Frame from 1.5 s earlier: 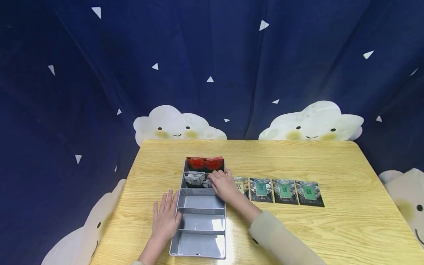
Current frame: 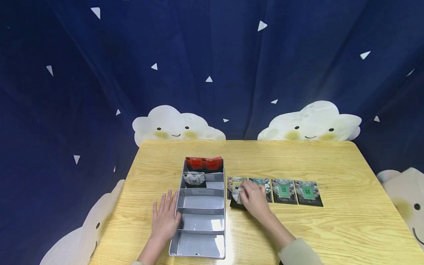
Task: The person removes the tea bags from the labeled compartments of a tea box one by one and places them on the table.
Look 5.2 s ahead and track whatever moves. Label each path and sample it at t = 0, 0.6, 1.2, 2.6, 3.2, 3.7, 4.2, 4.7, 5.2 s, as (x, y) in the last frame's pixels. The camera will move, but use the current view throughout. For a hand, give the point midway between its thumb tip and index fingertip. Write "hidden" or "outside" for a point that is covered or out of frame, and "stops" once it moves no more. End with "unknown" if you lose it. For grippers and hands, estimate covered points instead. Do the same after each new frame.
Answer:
white and black tea bag: (238, 197) (235, 214) (234, 215) stops
right hand: (242, 189) (237, 201) (237, 202) (222, 179) (198, 176) (194, 179) (194, 180) (195, 178) (200, 174)

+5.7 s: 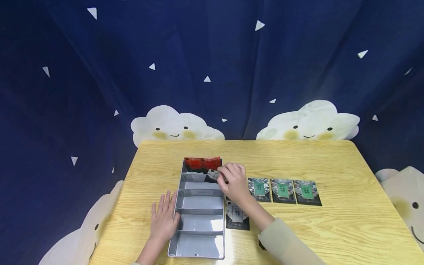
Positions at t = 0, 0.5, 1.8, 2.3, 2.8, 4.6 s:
white and black tea bag: (214, 176) (244, 187) (260, 215) (260, 215) (260, 215) hidden
right hand: (220, 172) (251, 182) (260, 202) (260, 203) (259, 202) (210, 162)

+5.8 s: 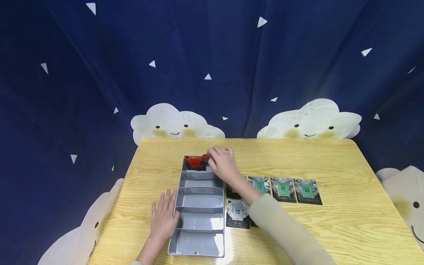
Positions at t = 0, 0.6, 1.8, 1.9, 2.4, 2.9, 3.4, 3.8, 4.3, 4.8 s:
red and black tea bag: (207, 160) (234, 164) (282, 198) (283, 202) (285, 213) (284, 216) (283, 216) (289, 215) stops
right hand: (211, 156) (239, 159) (285, 190) (287, 193) (285, 203) (284, 205) (284, 205) (283, 202) (260, 182) (227, 165)

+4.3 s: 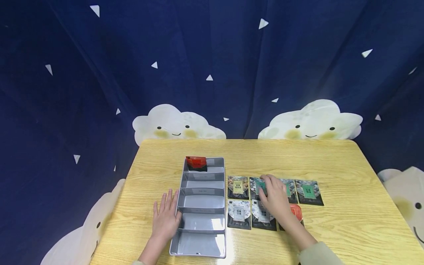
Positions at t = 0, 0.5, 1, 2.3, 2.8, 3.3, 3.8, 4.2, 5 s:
red and black tea bag: (197, 163) (197, 163) (197, 163) (194, 165) (193, 168) (196, 165) (212, 164) (245, 171) (302, 188)
right hand: (261, 182) (229, 165) (206, 159) (197, 164) (198, 165) (202, 161) (221, 160) (253, 167) (313, 186)

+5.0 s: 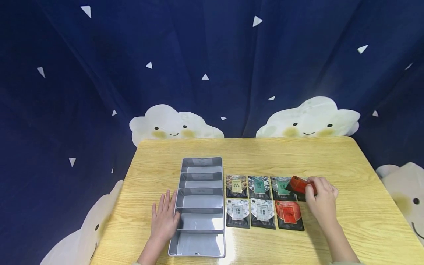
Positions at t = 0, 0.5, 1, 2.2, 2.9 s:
red and black tea bag: (299, 186) (318, 204) (317, 214) (312, 216) (312, 216)
right hand: (310, 183) (329, 196) (324, 202) (316, 207) (317, 205)

